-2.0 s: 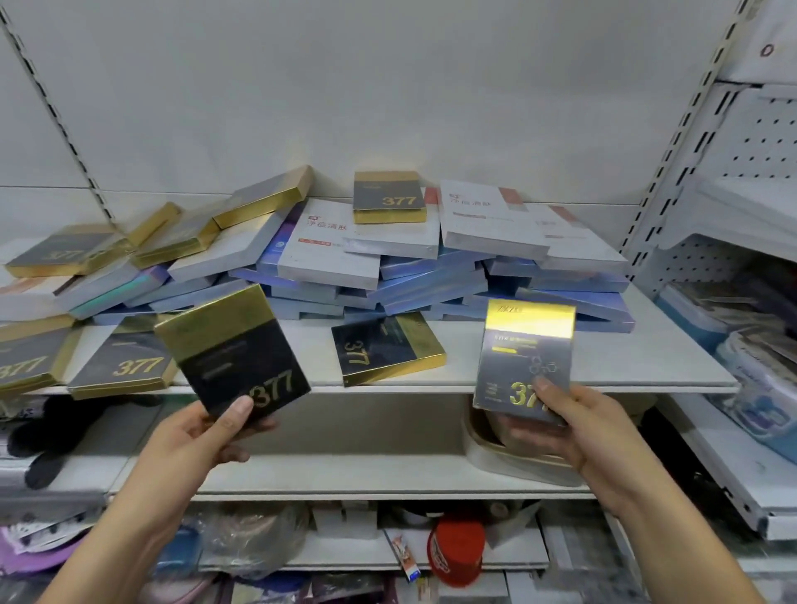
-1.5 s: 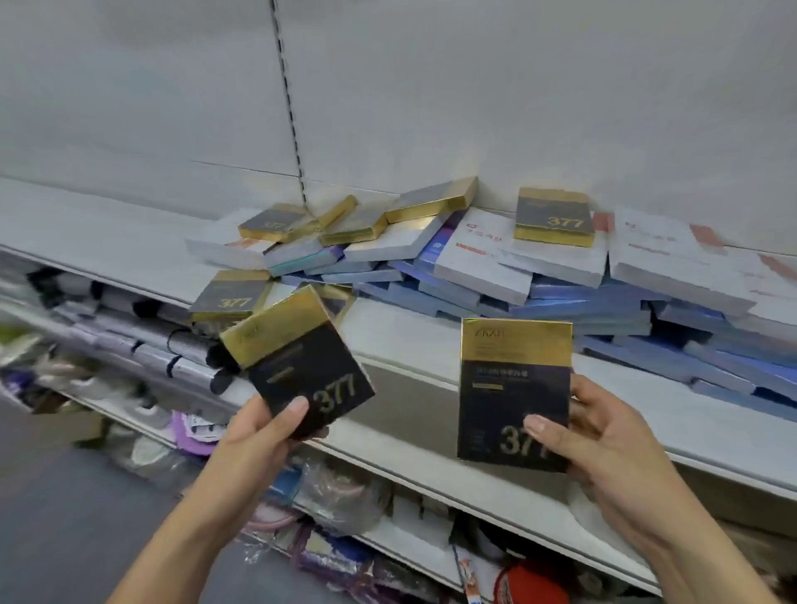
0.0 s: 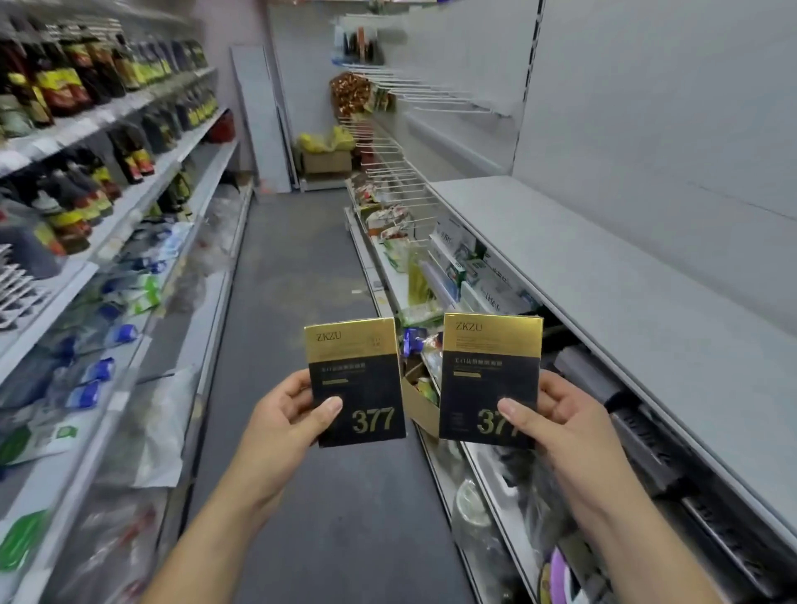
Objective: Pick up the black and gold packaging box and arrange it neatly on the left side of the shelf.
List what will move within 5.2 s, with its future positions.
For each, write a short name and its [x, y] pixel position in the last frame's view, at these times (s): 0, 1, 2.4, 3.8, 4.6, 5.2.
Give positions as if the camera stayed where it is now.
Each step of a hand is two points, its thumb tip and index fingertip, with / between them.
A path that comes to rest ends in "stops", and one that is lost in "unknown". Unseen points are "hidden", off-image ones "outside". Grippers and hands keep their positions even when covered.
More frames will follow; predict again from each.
black and gold 377 box: [356, 381] [396, 190] [455, 150] [505, 155] [484, 132] hidden
black and gold 377 box: [489, 379] [458, 187] [516, 158] [489, 111] [489, 111] hidden
left hand: [336, 404]/[336, 373] [389, 184]/[392, 187] [446, 149]/[459, 153] [453, 142]/[472, 151] [466, 156]/[478, 145] [447, 242]/[465, 232]
right hand: [502, 408]/[504, 372] [459, 201]/[466, 187] [514, 167]/[526, 162] [512, 163]/[525, 159] [483, 163]/[498, 153] [435, 259]/[453, 255]

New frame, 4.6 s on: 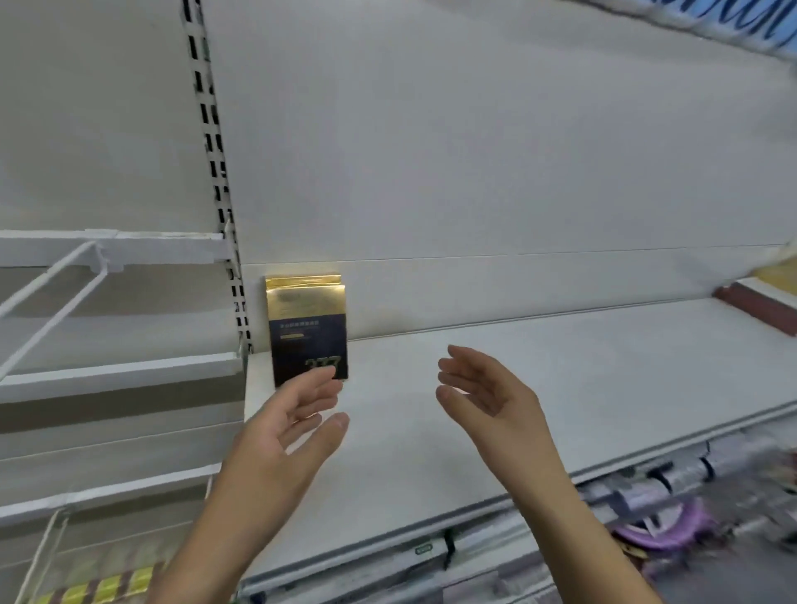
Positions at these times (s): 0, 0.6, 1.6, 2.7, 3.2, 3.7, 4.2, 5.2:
left hand: [341, 414]/[338, 370] outside outside outside outside outside outside outside
right hand: [443, 391]/[448, 353] outside outside outside outside outside outside outside

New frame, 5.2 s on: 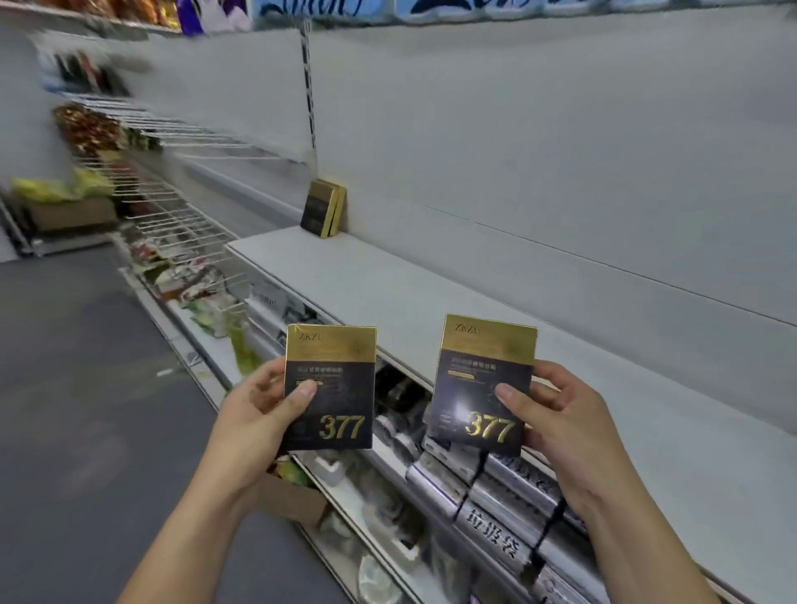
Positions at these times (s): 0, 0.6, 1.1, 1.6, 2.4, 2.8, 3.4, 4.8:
black and gold 377 box: [330, 387] [254, 288] [206, 248] [214, 225] [251, 202] [256, 199] [266, 195] [255, 175]
black and gold 377 box: [482, 384] [334, 272] [272, 241] [250, 221] [281, 195] [294, 200] [262, 157] [262, 157]
left hand: [311, 387]/[310, 362] [238, 284]/[241, 273] [197, 241]/[203, 236] [204, 216]/[215, 215] [243, 197]/[255, 195] [248, 197]/[262, 192] [263, 194]/[278, 193] [238, 186]/[267, 178]
right hand: [497, 396]/[506, 367] [347, 278]/[352, 263] [287, 250]/[294, 239] [268, 234]/[278, 224] [299, 205]/[312, 199] [311, 210]/[329, 207] [277, 200]/[285, 190] [273, 202]/[291, 188]

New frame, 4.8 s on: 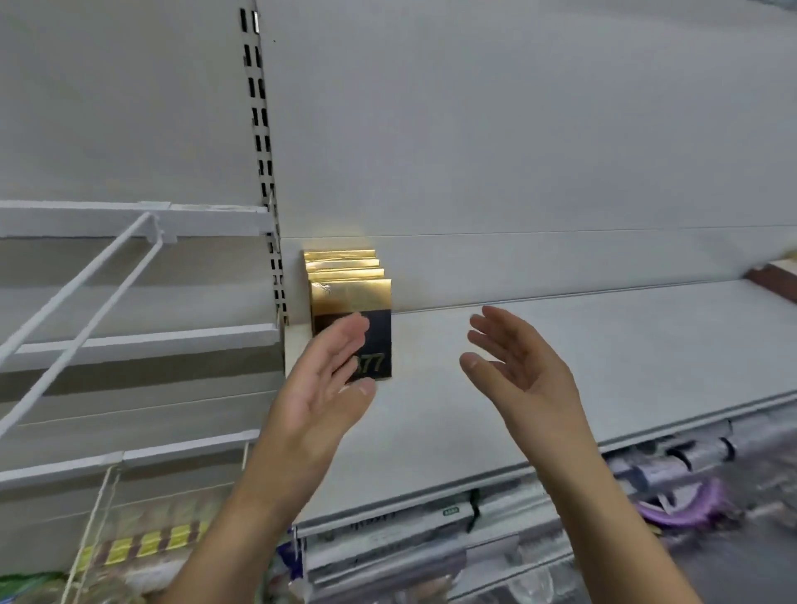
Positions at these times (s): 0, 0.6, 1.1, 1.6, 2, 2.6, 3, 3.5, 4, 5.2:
black and gold 377 box: hidden hidden outside outside outside outside outside outside outside [764, 552]
black and gold 377 box: hidden hidden outside outside outside outside outside outside outside [740, 395]
left hand: [377, 384]/[365, 317] outside outside outside outside outside outside outside outside outside
right hand: [467, 357]/[484, 309] outside outside outside outside outside outside outside outside outside/[791, 371]

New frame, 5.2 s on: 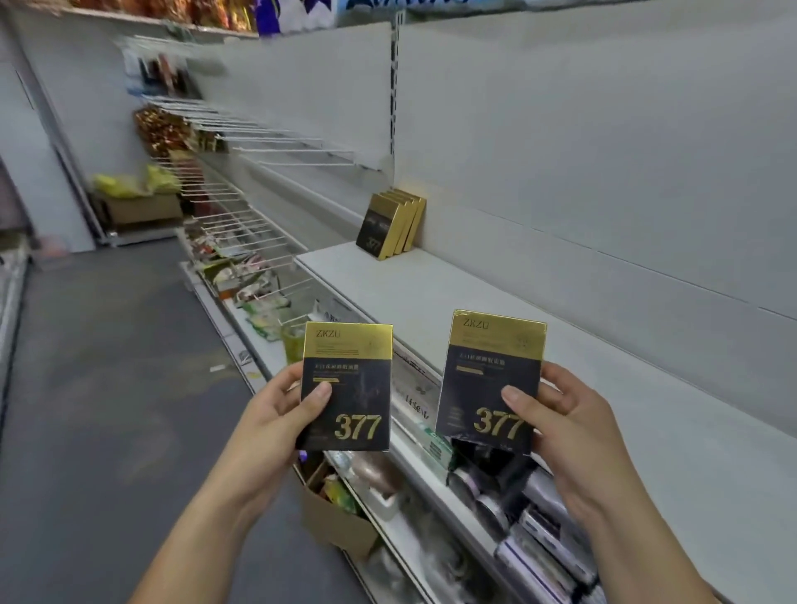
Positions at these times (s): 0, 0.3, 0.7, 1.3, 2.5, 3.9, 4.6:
black and gold 377 box: [346, 386] [323, 317] [316, 260] [318, 230] [320, 217] [421, 221] [380, 198]
black and gold 377 box: [491, 380] [434, 318] [395, 279] [370, 243] [377, 229] stops
left hand: [327, 390]/[333, 366] [314, 315]/[317, 303] [304, 254]/[315, 245] [306, 223]/[323, 219] [322, 225]/[336, 217] [335, 241]/[348, 237] [380, 293]/[420, 277]
right hand: [506, 393]/[511, 360] [439, 323]/[441, 302] [393, 273]/[396, 258] [364, 235]/[370, 227] [331, 222]/[340, 218] [439, 234]/[463, 234] [402, 318]/[449, 312]

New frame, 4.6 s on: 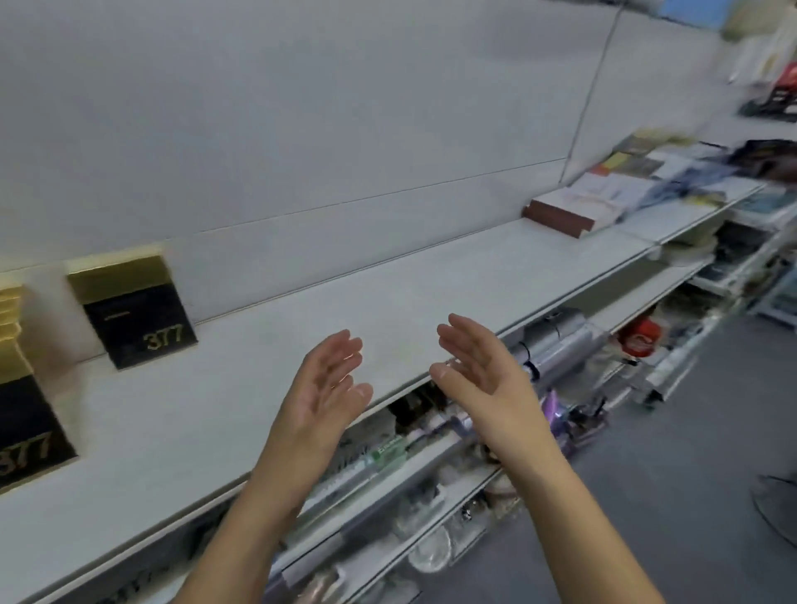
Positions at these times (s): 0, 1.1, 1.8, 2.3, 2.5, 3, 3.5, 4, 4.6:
black and gold 377 box: [633, 164] [633, 164] [633, 164] [633, 164] [633, 164] [634, 169] [636, 167] [640, 163] [649, 149]
black and gold 377 box: [645, 142] [645, 142] [645, 142] [645, 142] [645, 142] [647, 146] [652, 129] [665, 137] [680, 142]
left hand: [366, 385]/[353, 330] [702, 275]/[695, 260] [782, 233]/[766, 223] [752, 178]/[737, 170] [728, 164]/[722, 154] [659, 157]/[630, 172] [654, 159]/[639, 160] [665, 151]/[643, 174] [666, 151]/[660, 144]
right hand: [432, 364]/[449, 314] [738, 281]/[746, 261] outside [770, 185]/[768, 172] [753, 165]/[745, 153] [685, 134]/[679, 149] [684, 116]/[683, 113] [700, 121]/[687, 123] [714, 135]/[711, 124]

